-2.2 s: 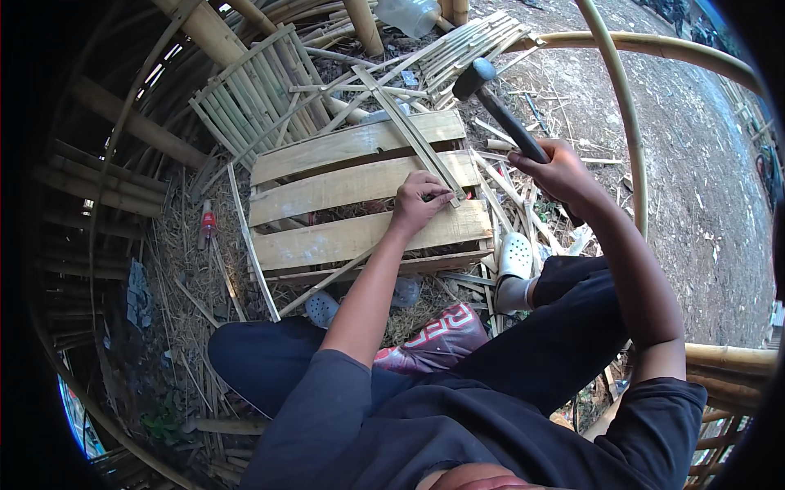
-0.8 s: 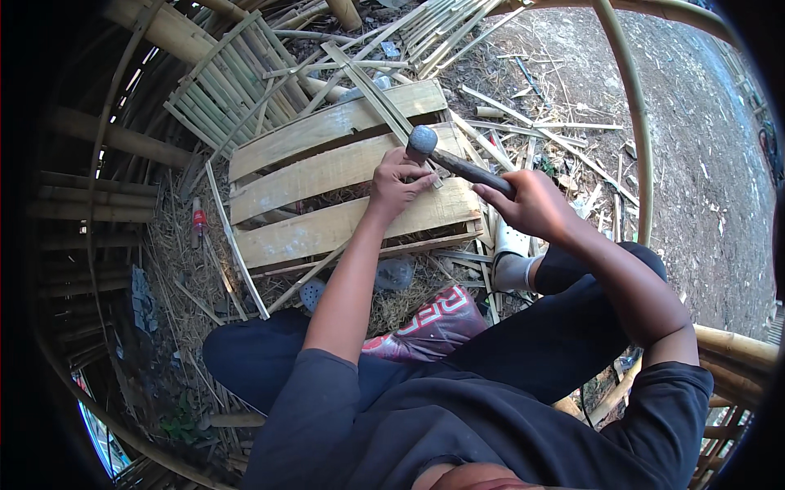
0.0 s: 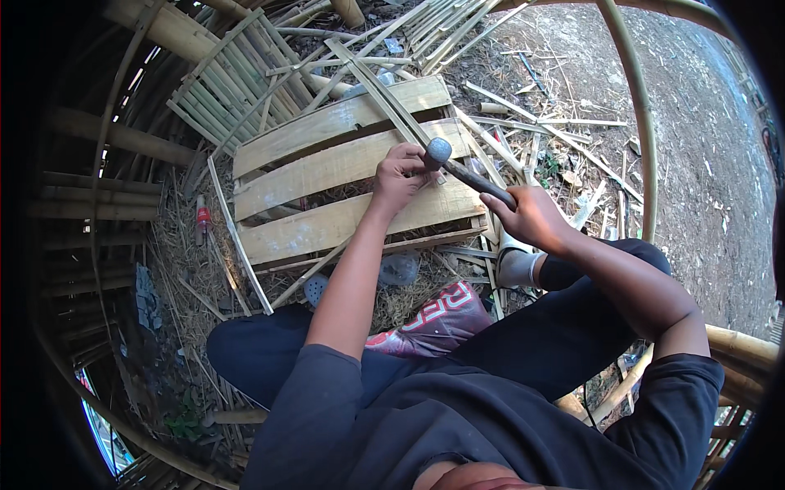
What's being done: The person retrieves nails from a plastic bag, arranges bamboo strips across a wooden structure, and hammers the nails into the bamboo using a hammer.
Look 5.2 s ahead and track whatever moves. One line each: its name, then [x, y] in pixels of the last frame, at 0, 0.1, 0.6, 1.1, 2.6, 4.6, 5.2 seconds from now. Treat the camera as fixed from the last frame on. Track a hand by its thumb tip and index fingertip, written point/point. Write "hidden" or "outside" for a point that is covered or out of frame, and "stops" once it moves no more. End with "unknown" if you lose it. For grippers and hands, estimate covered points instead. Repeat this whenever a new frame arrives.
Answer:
hammer with wooden handle: [466, 175] [466, 176] [467, 179] [463, 178] [428, 137] stops
left hand: [437, 177]/[434, 167] [435, 177]/[432, 167] [438, 178]/[433, 168] [432, 174]/[431, 163] [478, 200]/[489, 197] [529, 285]/[517, 285] [413, 195]/[405, 168]
right hand: [486, 202]/[508, 214] [486, 202]/[507, 214] [484, 208]/[504, 224] [477, 205]/[502, 234] [534, 90]/[540, 81] [622, 225]/[617, 230] [471, 134]/[499, 121]

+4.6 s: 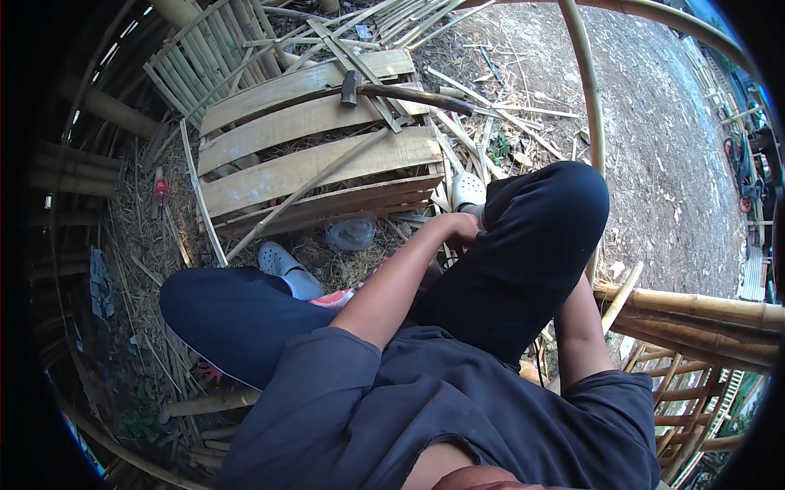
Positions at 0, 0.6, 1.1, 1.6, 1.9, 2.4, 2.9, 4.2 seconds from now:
hammer with wooden handle: [395, 93] [394, 92] [384, 85] [419, 54] [413, 83] [404, 86] [406, 86] [439, 53]
frame of joined bamboo strips: [361, 73] [361, 73] [354, 68] [362, 70] [358, 70] [350, 68] [356, 68] [374, 54]
left hand: [485, 242]/[473, 246] [375, 148]/[370, 122] [374, 149]/[376, 133] [369, 145]/[373, 127] [349, 142]/[350, 126] [196, 220]/[191, 231] [206, 216]/[213, 221] [238, 218]/[247, 228]
right hand: [573, 194]/[569, 200] [434, 93]/[459, 85] [411, 98]/[429, 103] [435, 72]/[460, 96] [407, 113]/[435, 129] [403, 118]/[425, 126] [407, 116]/[427, 123] [441, 87]/[448, 95]

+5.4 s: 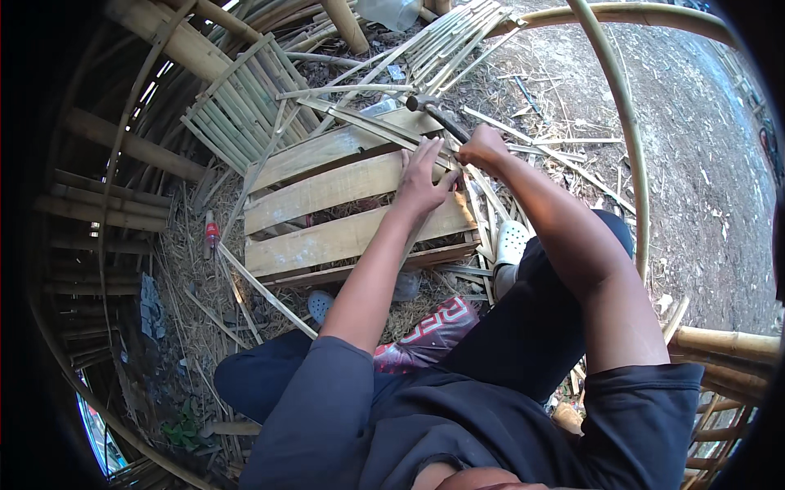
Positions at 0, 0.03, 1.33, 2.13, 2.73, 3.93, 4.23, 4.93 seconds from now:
hammer with wooden handle: [445, 121] [447, 121] [511, 130] [515, 136] [513, 138] [513, 143] [509, 147] [496, 163]
left hand: [454, 177]/[442, 142] [456, 174]/[445, 143] [461, 176]/[461, 167] [458, 175]/[460, 164] [452, 172]/[457, 160] [456, 186]/[452, 156] [454, 184]/[453, 155] [453, 176]/[448, 148]
right hand: [468, 154]/[476, 151] [467, 156]/[475, 152] [506, 175]/[523, 180] [508, 171]/[518, 181] [507, 176]/[519, 184] [508, 182]/[527, 189] [511, 184]/[527, 197] [504, 194]/[523, 218]

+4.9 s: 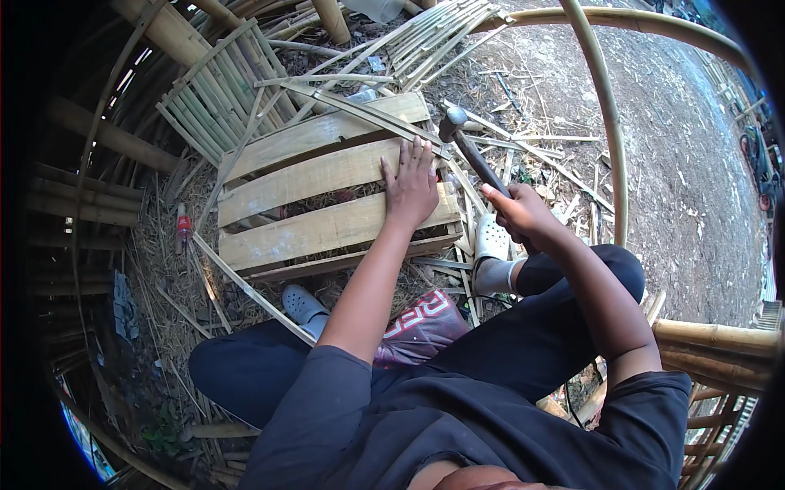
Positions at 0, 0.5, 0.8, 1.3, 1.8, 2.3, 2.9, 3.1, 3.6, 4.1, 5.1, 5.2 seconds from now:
hammer with wooden handle: [475, 157] [470, 158] [467, 162] [478, 144] [478, 137] [468, 156] [480, 122] [470, 154] [467, 148] [480, 123] [475, 88] [473, 140]
right hand: [483, 188]/[502, 211] [479, 190]/[498, 214] [476, 191]/[495, 217] [482, 175]/[497, 202] [480, 174]/[495, 205] [473, 186]/[494, 215] [484, 154]/[502, 187] [474, 179]/[496, 206] [472, 172]/[495, 204] [487, 147]/[509, 175] [483, 115]/[507, 145] [476, 157]/[502, 182]

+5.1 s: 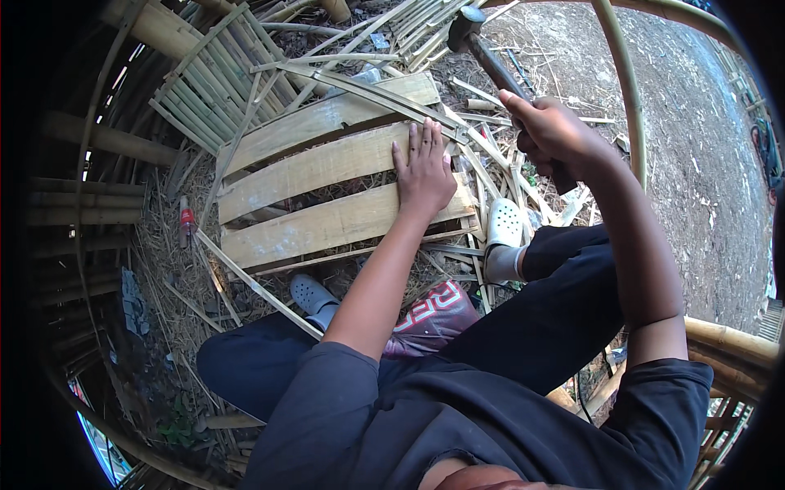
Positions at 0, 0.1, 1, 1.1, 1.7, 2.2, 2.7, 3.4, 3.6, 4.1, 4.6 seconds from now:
hammer with wooden handle: [495, 71] [493, 128] [492, 133] [489, 115] [501, 102] [485, 119] [488, 107] [486, 140] [488, 120] [485, 123] [483, 139]
right hand: [505, 101]/[530, 136] [496, 147]/[524, 175] [497, 157]/[525, 184] [499, 144]/[525, 174] [506, 119]/[531, 149] [493, 136]/[517, 167] [494, 125]/[521, 158] [488, 156]/[513, 192] [491, 136]/[514, 172] [486, 140]/[507, 173] [487, 157]/[512, 192]

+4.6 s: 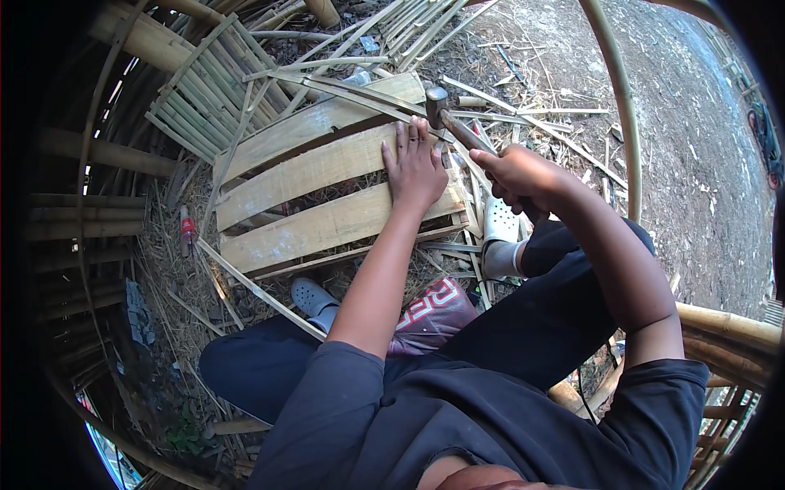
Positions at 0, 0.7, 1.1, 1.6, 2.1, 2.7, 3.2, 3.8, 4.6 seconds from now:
hammer with wooden handle: [466, 135] [465, 138] [467, 139] [468, 142] [482, 117] [504, 117] [501, 120] stops
right hand: [471, 153]/[498, 186] [468, 158]/[493, 192] [468, 162]/[490, 194] [465, 164]/[489, 199] [484, 133]/[504, 164] [503, 132]/[520, 164] [496, 137]/[515, 169] [498, 140]/[515, 173] [496, 140]/[515, 176]

